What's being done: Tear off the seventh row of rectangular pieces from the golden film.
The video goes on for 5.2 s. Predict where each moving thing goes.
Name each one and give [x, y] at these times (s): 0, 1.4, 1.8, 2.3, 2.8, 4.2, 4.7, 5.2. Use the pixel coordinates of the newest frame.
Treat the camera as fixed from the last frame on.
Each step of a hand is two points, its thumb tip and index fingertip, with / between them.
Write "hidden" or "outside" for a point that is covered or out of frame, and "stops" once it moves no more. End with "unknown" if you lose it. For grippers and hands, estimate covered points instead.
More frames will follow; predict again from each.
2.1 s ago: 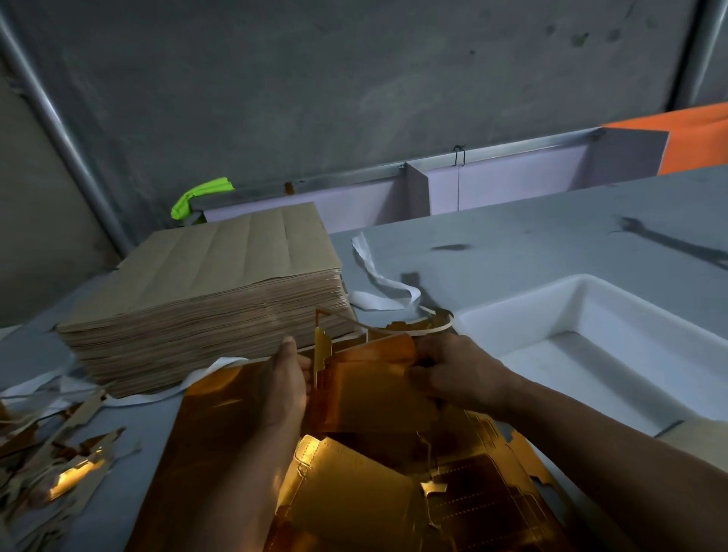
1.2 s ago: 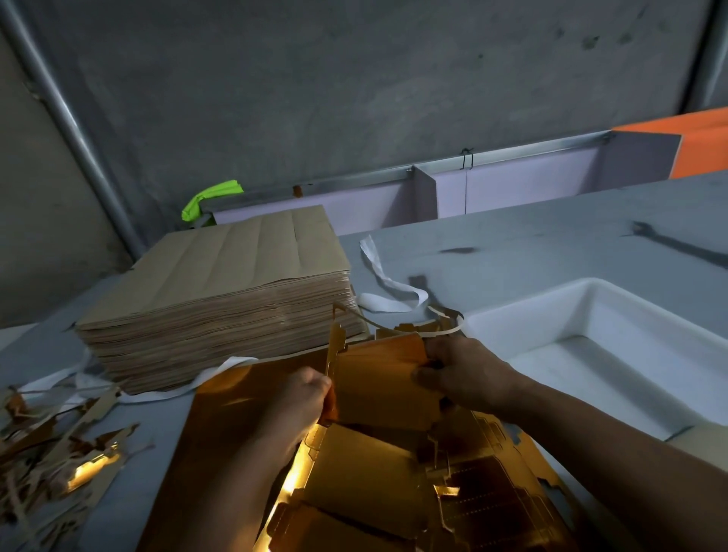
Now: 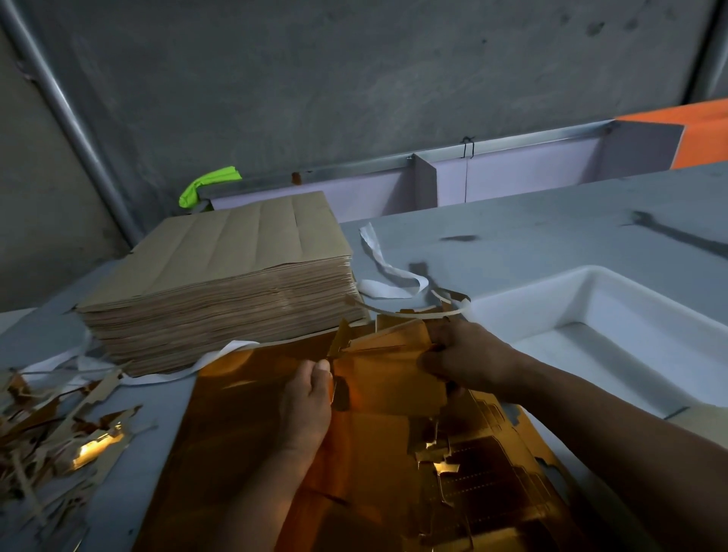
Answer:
die-cut golden film sheet: [364, 489] [364, 485] [360, 476] [369, 469] stops
rectangular golden film piece: [390, 381] [394, 382] [395, 366] [393, 349] [391, 353] [404, 380] [408, 381] [413, 353]
left hand: [321, 357]/[332, 377] [320, 362]/[328, 371] [312, 363]/[322, 369] [316, 365]/[312, 356] [353, 340]/[345, 339] [346, 313]/[385, 336] [369, 326]/[398, 344] [372, 372]/[380, 344]
right hand: [416, 357]/[412, 354] [419, 367]/[419, 367] [420, 352]/[411, 331] [421, 336]/[420, 310] [415, 338]/[408, 297] [428, 342]/[412, 286] [432, 342]/[416, 299] [438, 319]/[426, 272]

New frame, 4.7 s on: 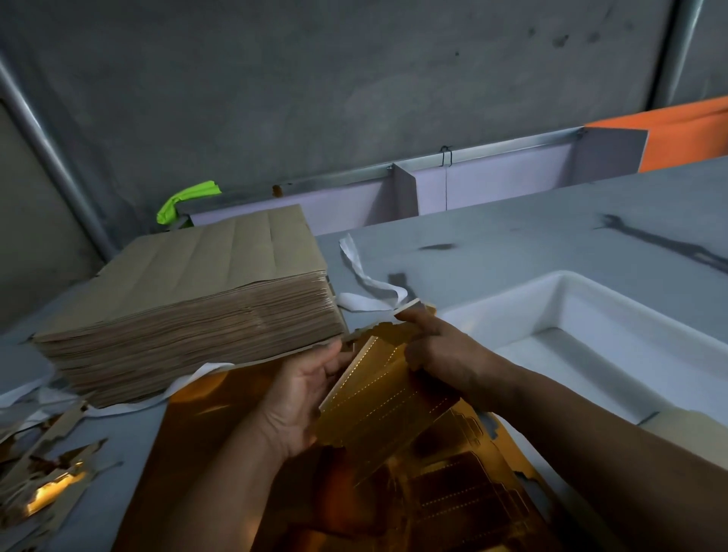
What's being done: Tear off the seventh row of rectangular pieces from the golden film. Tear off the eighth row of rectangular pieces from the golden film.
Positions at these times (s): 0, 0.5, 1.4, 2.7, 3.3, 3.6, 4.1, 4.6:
die-cut golden film sheet: [347, 506] [347, 506] [347, 506] [347, 506] [318, 525] [318, 532] [309, 540] [302, 528]
rectangular golden film piece: [381, 401] [385, 372] [373, 358] [391, 363] [406, 334] stops
rectangular golden film piece: hidden hidden hidden hidden hidden hidden [325, 481] [316, 448]
left hand: [341, 344]/[373, 361] [345, 393]/[353, 362] [342, 368]/[319, 324] [370, 368]/[372, 359] [280, 415]/[271, 418] [287, 423]/[273, 423] [285, 436]/[286, 436] [271, 403]/[287, 403]
right hand: [406, 357]/[390, 313] [412, 333]/[398, 286] [405, 342]/[400, 275] [396, 374]/[388, 339] [400, 419]/[379, 421] [398, 453]/[379, 455] [392, 451]/[379, 462] [363, 408]/[372, 421]

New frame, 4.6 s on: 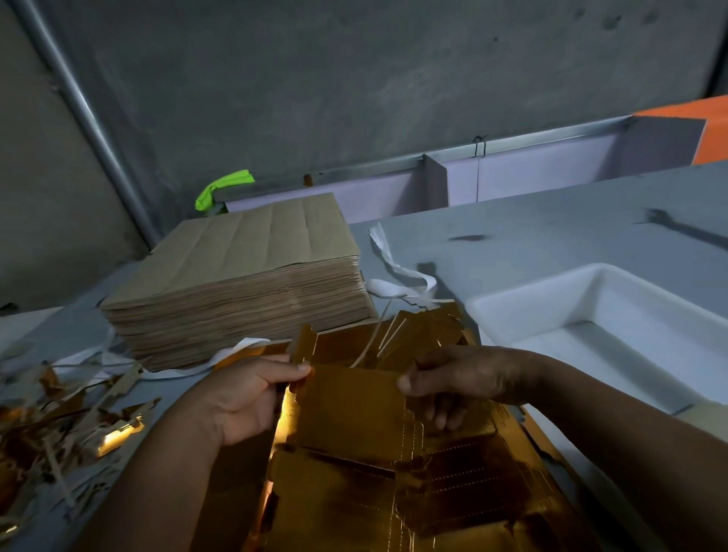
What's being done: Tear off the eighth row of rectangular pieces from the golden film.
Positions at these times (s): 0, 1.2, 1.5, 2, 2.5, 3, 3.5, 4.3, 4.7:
die-cut golden film sheet: [341, 478] [356, 448] [358, 451] [356, 456] [358, 454] stops
rectangular golden film piece: [350, 415] [376, 341] [379, 344] [380, 346] [377, 348] [378, 347] [378, 347] [382, 352] [383, 354]
left hand: [310, 373]/[323, 374] [320, 325]/[332, 332] [318, 342]/[330, 353] [323, 355]/[335, 359] [325, 358]/[337, 365] [324, 356]/[337, 365] [324, 355]/[337, 362] [322, 342]/[336, 344] [333, 343]/[344, 354]
right hand: [396, 381]/[403, 396] [412, 345]/[417, 362] [413, 348]/[418, 363] [413, 355]/[418, 370] [414, 358]/[419, 372] [416, 357]/[421, 373] [417, 358]/[421, 372] [417, 363]/[422, 375] [417, 366]/[422, 377]

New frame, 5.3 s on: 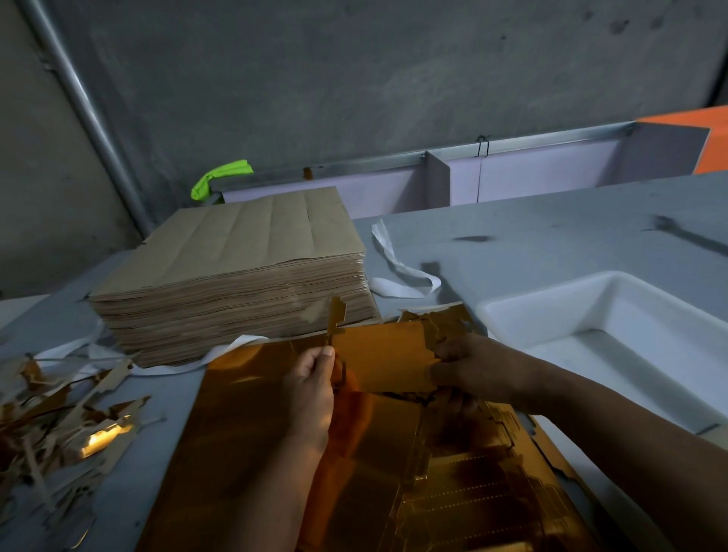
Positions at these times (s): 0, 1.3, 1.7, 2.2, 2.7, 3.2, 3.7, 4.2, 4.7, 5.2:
die-cut golden film sheet: [364, 467] [365, 466] [363, 460] [361, 465] [352, 473] [350, 483] [341, 481] [357, 460] [368, 461] [381, 459]
rectangular golden film piece: [387, 359] [384, 358] [388, 347] [393, 323] [395, 332] [406, 328] [404, 348] hidden hidden hidden
rectangular golden film piece: hidden hidden [374, 430] [374, 430] [363, 434] [364, 442] [359, 435] [374, 384] [370, 369] [381, 371]
left hand: [327, 346]/[340, 351] [315, 346]/[331, 356] [311, 345]/[326, 350] [314, 348]/[328, 353] [310, 342]/[320, 345] [333, 397]/[322, 373] [320, 390]/[325, 382] [328, 353]/[331, 345] [322, 348]/[318, 340] [321, 355]/[334, 370]
right hand: [427, 371]/[432, 385] [431, 349]/[437, 368] [433, 342]/[441, 360] [435, 323]/[435, 346] [440, 323]/[435, 340] [444, 329]/[434, 330] [431, 358]/[419, 338] [409, 353]/[424, 383] [411, 363]/[434, 387] [423, 364]/[434, 383]

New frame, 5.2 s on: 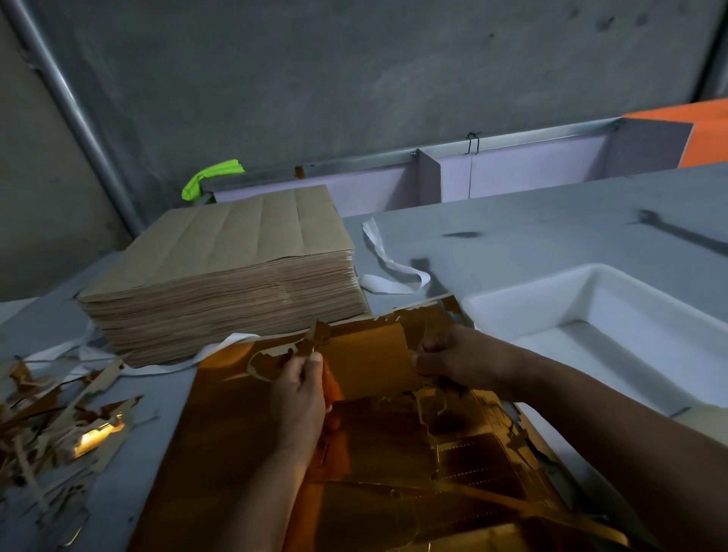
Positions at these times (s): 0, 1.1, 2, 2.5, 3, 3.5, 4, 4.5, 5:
rectangular golden film piece: [370, 364] [374, 372] [374, 375] [377, 379] [377, 379] [371, 357] [371, 361] [354, 356] [353, 356]
left hand: [311, 350]/[325, 364] [315, 351]/[326, 376] [309, 353]/[323, 370] [308, 353]/[321, 373] [304, 354]/[318, 370] [296, 350]/[295, 340] [329, 358]/[331, 359] [314, 354]/[321, 360] [310, 355]/[322, 365]
right hand: [411, 357]/[421, 375] [408, 362]/[419, 375] [409, 367]/[417, 376] [411, 364]/[421, 374] [413, 359]/[423, 370] [412, 350]/[418, 358] [405, 350]/[413, 366] [414, 376]/[412, 376] [415, 369]/[415, 372]

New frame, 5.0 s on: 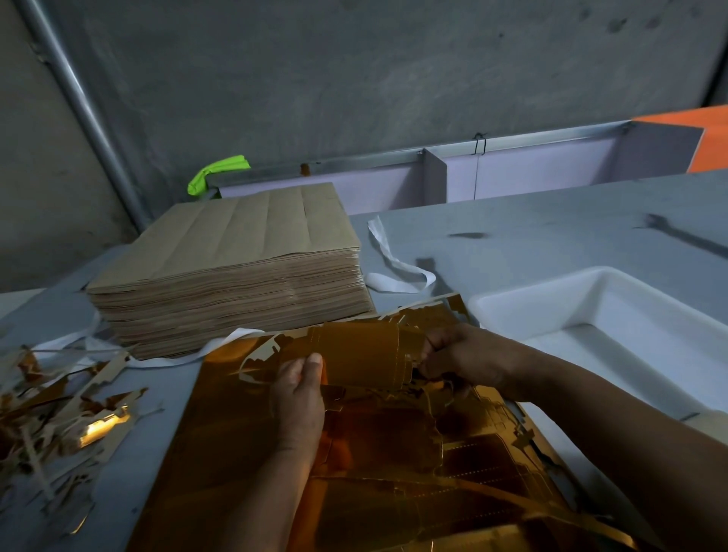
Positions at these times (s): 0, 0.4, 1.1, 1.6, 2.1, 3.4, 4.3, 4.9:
rectangular golden film piece: [358, 354] [346, 351] [361, 354] [371, 358] [370, 355] [383, 333] [381, 340] [379, 340]
left hand: [315, 352]/[327, 362] [306, 349]/[319, 359] [318, 351]/[327, 362] [327, 355]/[333, 359] [327, 363]/[336, 374] [344, 334]/[352, 343] [308, 358]/[304, 357] [344, 375]/[330, 383]
right hand: [420, 368]/[420, 371] [426, 377]/[429, 378] [409, 350]/[418, 369] [418, 357]/[422, 369] [420, 347]/[426, 359] [413, 356]/[422, 369] stops

